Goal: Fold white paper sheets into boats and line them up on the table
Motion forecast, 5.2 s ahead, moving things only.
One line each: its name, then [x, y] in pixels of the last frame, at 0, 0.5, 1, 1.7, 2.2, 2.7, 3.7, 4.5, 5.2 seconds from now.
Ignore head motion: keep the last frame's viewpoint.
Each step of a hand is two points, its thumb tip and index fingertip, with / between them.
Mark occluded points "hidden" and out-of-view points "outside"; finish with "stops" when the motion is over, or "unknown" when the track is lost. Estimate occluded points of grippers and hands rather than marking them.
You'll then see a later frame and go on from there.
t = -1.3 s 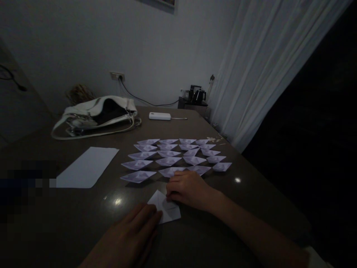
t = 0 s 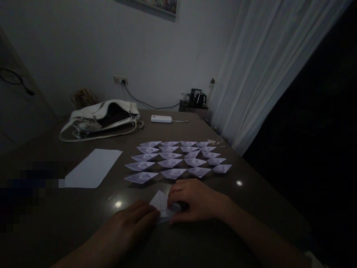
left hand: [150, 216]/[164, 217] [153, 212]/[162, 210] [152, 203]/[158, 203] [151, 200]/[153, 204] [142, 230]/[162, 220] unknown
right hand: [172, 225]/[169, 209] [166, 211]/[163, 210] [164, 206]/[163, 205] [166, 204]/[165, 201] [167, 203]/[165, 207] [171, 212]/[161, 214] [185, 201]/[171, 210] [193, 201]/[180, 208] [195, 202]/[180, 208]

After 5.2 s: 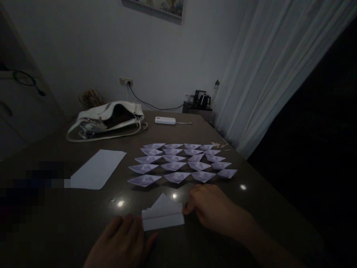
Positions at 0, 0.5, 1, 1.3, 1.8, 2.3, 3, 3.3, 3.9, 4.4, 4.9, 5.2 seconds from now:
partly folded white paper sheet: [163, 213] [166, 211] [165, 209] [162, 199] [163, 199] [161, 205] [159, 203] [159, 201] [165, 204] [160, 222] [167, 226] [167, 227]
right hand: [198, 208]/[183, 214] [194, 206]/[184, 214] [175, 215]/[173, 202] [171, 203]/[170, 188] [171, 199]/[168, 192] [164, 210]/[169, 206] [168, 205]/[172, 209] [173, 195]/[185, 202] [177, 190]/[184, 196] [171, 204]/[171, 200] [170, 198]/[172, 198] [169, 201]/[173, 201]

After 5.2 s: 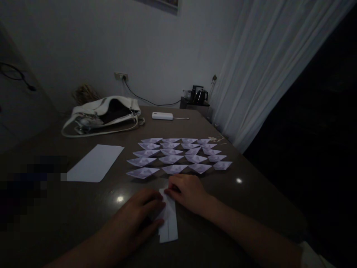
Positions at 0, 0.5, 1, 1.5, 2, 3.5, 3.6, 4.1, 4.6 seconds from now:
right hand: [167, 192]/[171, 191] [166, 209]/[171, 207] [167, 232]/[169, 226] [169, 240]/[175, 235] [168, 221]/[172, 218] [170, 216]/[172, 215] [170, 226]/[173, 225] [169, 202]/[173, 201] [168, 190]/[170, 191]

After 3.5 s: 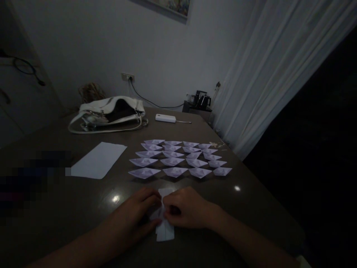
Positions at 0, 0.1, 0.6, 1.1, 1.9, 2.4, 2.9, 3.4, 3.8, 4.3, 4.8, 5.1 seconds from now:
partly folded white paper sheet: [161, 214] [160, 213] [162, 213] [163, 214] [160, 226] [162, 225] [164, 227] [168, 219] [161, 214] [160, 207] [162, 200] [159, 192]
left hand: [155, 218]/[164, 208] [155, 218]/[164, 207] [156, 218]/[163, 206] [156, 217]/[163, 207] [153, 218]/[168, 219] [153, 219]/[166, 221] [163, 256]/[175, 231] [153, 240]/[173, 224] [154, 219]/[165, 204] [151, 207]/[152, 210] [154, 203]/[158, 202] [153, 192]/[157, 189]
right hand: [168, 217]/[170, 217] [168, 227]/[171, 226] [168, 203]/[172, 203] [168, 192]/[170, 192] [177, 178]/[171, 174] [179, 177]/[173, 174] [174, 182]/[167, 180] [168, 209]/[160, 200] [167, 214]/[160, 197] [166, 214]/[160, 195] [168, 197]/[163, 197] [167, 189]/[169, 191]

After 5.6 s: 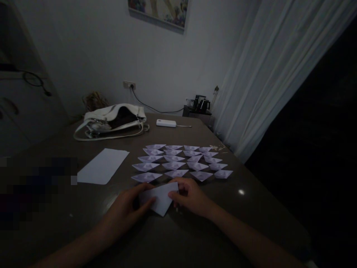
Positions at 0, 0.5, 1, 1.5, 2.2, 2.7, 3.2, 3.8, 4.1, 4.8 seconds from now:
partly folded white paper sheet: [161, 198] [163, 194] [160, 209] [159, 222] [155, 221] [156, 216] [155, 216] [155, 216] [154, 213] [154, 219]
left hand: [156, 198]/[157, 193] [155, 191]/[157, 187] [155, 195]/[159, 202] [166, 209]/[170, 213] [166, 212]/[165, 223] [166, 208]/[165, 220] [166, 209]/[162, 222] [165, 209]/[164, 220] [165, 203]/[163, 216] [164, 209]/[160, 219]
right hand: [168, 195]/[168, 192] [170, 189]/[167, 184] [169, 197]/[164, 196] [167, 211]/[160, 211] [165, 207]/[159, 197] [167, 192]/[161, 195] [164, 202]/[165, 202] [165, 202]/[163, 198] [168, 189]/[165, 196] [161, 204]/[167, 205]

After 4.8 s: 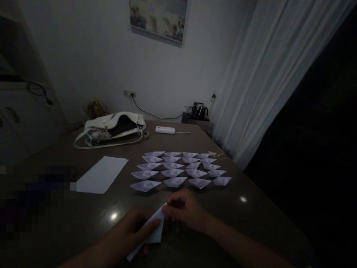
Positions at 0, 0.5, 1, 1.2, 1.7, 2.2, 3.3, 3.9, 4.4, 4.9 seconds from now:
partly folded white paper sheet: [152, 229] [153, 231] [151, 239] [151, 237] [152, 239] [150, 247] [153, 253] [152, 251] [154, 235] [154, 235]
left hand: [163, 219]/[158, 229] [163, 216]/[161, 233] [165, 218]/[164, 239] [165, 216]/[163, 236] [165, 217]/[163, 236] [165, 226]/[164, 245] [159, 230]/[159, 244] [159, 226]/[160, 242] [164, 221]/[163, 245] [163, 220]/[163, 247]
right hand: [160, 213]/[165, 214] [161, 212]/[166, 216] [160, 217]/[166, 222] [162, 209]/[165, 221] [162, 210]/[166, 222] [161, 220]/[165, 232] [158, 225]/[166, 238] [158, 218]/[165, 235] [164, 208]/[172, 226] [165, 207]/[171, 224]

